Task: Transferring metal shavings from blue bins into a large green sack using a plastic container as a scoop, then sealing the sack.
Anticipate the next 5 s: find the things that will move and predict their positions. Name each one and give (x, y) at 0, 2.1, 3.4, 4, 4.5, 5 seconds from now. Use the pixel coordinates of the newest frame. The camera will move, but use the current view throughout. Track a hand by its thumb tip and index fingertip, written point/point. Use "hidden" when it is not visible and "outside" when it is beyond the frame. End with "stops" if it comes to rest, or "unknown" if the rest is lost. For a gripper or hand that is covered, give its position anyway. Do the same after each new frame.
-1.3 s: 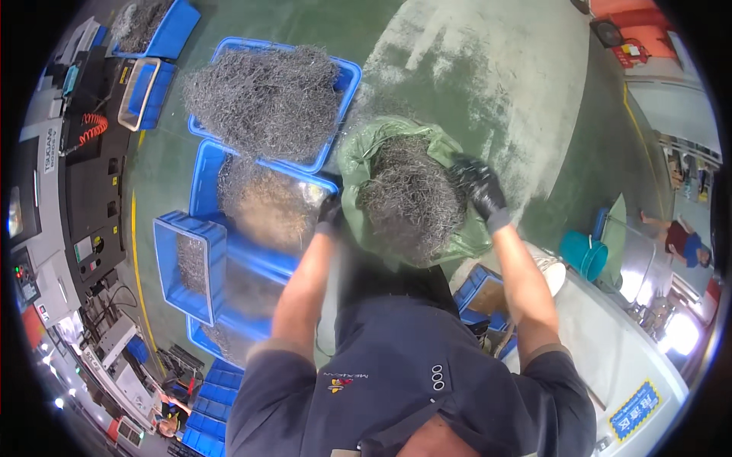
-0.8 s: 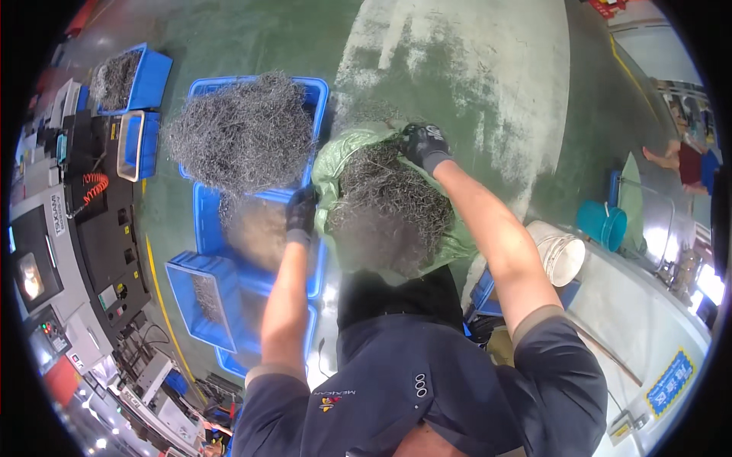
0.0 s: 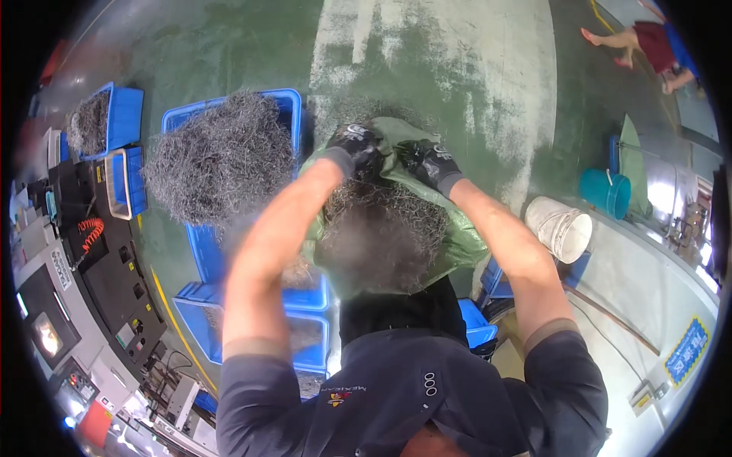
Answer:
green woven sack of metal shavings: (391, 217) (390, 230) (342, 238) (330, 251) (361, 218) (361, 218)
wire hoop sack stand: hidden hidden (319, 236) (349, 203) (392, 182) (378, 212)
left hand: (375, 146)/(375, 139) (336, 257)/(345, 242) (351, 244)/(354, 242) (359, 245)/(362, 240) (373, 245)/(372, 236) (338, 290)/(344, 275)
right hand: (406, 157)/(402, 148) (385, 307)/(369, 278) (364, 269)/(357, 271) (375, 270)/(369, 269) (368, 214)/(364, 204) (350, 259)/(331, 256)

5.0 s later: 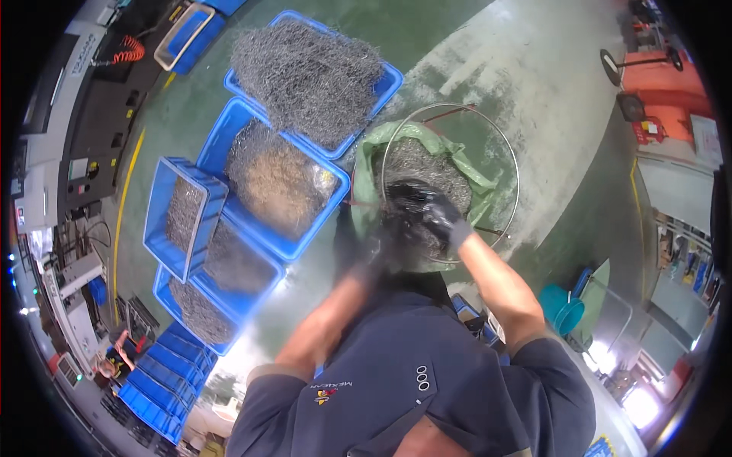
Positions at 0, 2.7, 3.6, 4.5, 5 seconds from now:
green woven sack of metal shavings: (421, 189) (430, 187) (439, 195) (464, 207) (441, 186)
wire hoop sack stand: (444, 185) (541, 255) stops
left hand: (386, 217)/(396, 209) (405, 227)/(417, 189) (417, 240)/(416, 229) (459, 231)/(482, 211) (423, 239)/(452, 222)
right hand: (412, 199)/(397, 189) (426, 243)/(460, 219) (447, 246)/(444, 241) (450, 257)/(464, 253) (453, 245)/(463, 230)

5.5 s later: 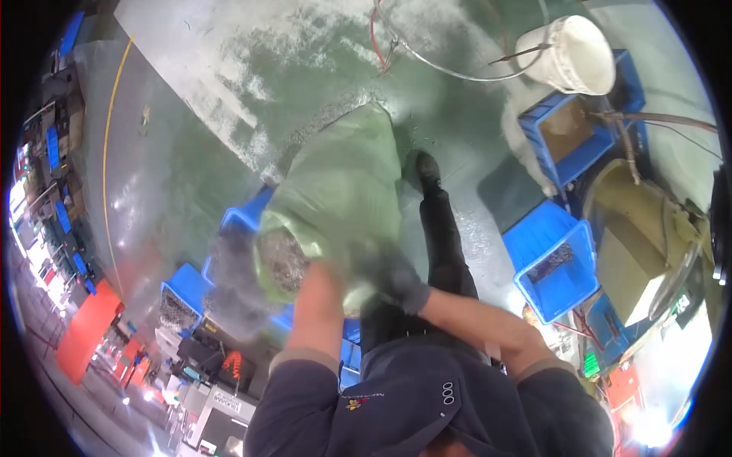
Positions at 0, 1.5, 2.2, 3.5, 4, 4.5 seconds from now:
green woven sack of metal shavings: (332, 206) (343, 214) (338, 218) (328, 256) (332, 259) (320, 267)
left hand: (364, 220)/(369, 215) (367, 254)/(358, 241) (381, 237)/(376, 222) (282, 258)/(285, 255) (316, 275)/(301, 267) (313, 304)/(308, 293)
right hand: (362, 262)/(349, 243) (370, 275)/(358, 257) (389, 253)/(367, 240) (311, 281)/(280, 258) (346, 270)/(340, 251) (319, 256)/(316, 244)

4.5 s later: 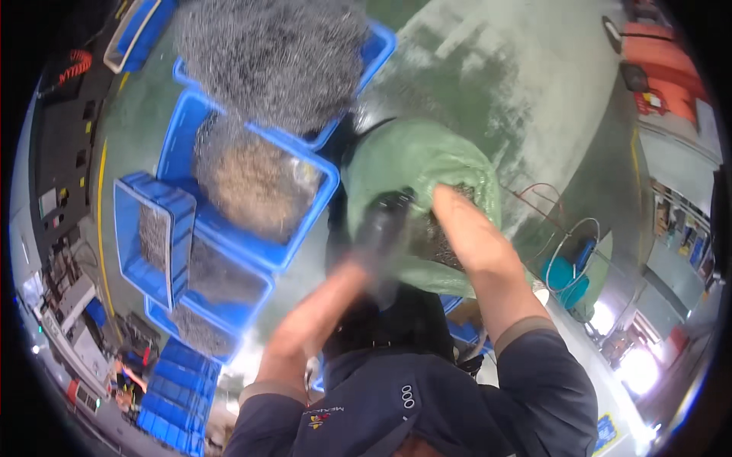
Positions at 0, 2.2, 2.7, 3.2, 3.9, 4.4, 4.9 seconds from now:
green woven sack of metal shavings: (423, 200) (434, 209) (428, 209) (381, 206) (406, 209) (417, 188) (440, 198)
left hand: (398, 211)/(406, 199) (385, 248)/(371, 236) (392, 258)/(391, 249) (412, 283)/(415, 267) (387, 262)/(398, 253) (430, 284)/(434, 271) (407, 195)/(373, 168)
right hand: (401, 180)/(403, 169) (470, 195)/(475, 174) (400, 247)/(387, 233) (394, 230)/(383, 221) (439, 236)/(417, 202) (409, 191)/(403, 163) (414, 186)/(418, 144)

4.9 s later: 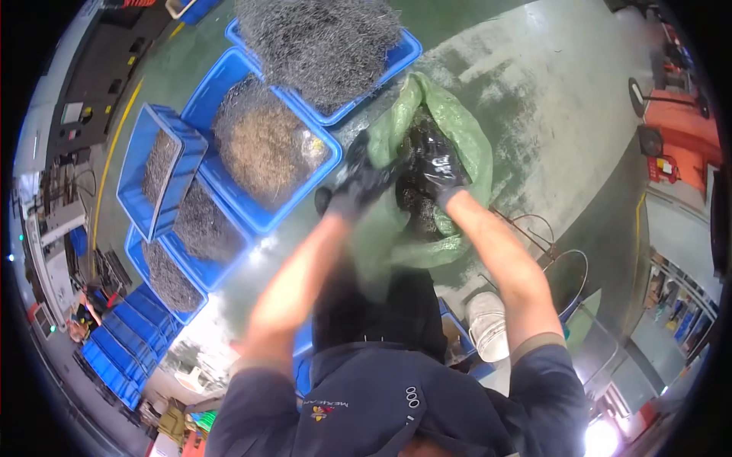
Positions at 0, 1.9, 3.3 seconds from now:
green woven sack of metal shavings: (426, 177) (434, 188) (418, 201)
left hand: (396, 165)/(372, 133) (406, 207)/(390, 181) (341, 132)/(330, 144)
right hand: (405, 165)/(416, 128) (453, 235)/(468, 222) (495, 257)/(500, 259)

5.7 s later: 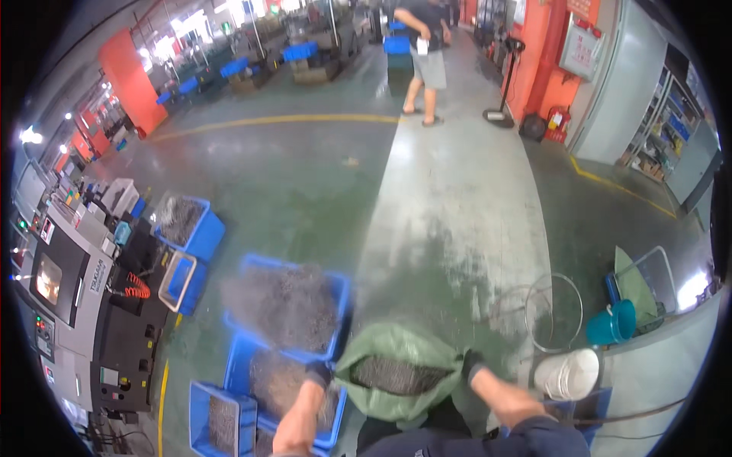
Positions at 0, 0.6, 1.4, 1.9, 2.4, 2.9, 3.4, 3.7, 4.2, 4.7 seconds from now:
green woven sack of metal shavings: (397, 372) (410, 370) (413, 364) (419, 362) (433, 356) (428, 354) (427, 351) (420, 357) (410, 356) (417, 371)
left hand: (329, 362)/(328, 360) (342, 353)/(337, 352) (429, 382)/(428, 372) (460, 384)/(465, 373) (452, 380)/(455, 366) (459, 372)/(462, 365) (449, 380)/(457, 363) (374, 364)/(374, 334) (344, 375)/(345, 370) (375, 367)/(364, 342)
right hand: (478, 331)/(466, 335) (484, 354)/(484, 356) (492, 344)/(483, 348) (462, 391)/(466, 384) (490, 361)/(489, 353) (489, 363)/(488, 352) (455, 353)/(442, 349) (443, 367)/(435, 357) (465, 340)/(455, 339) (474, 344)/(471, 341)

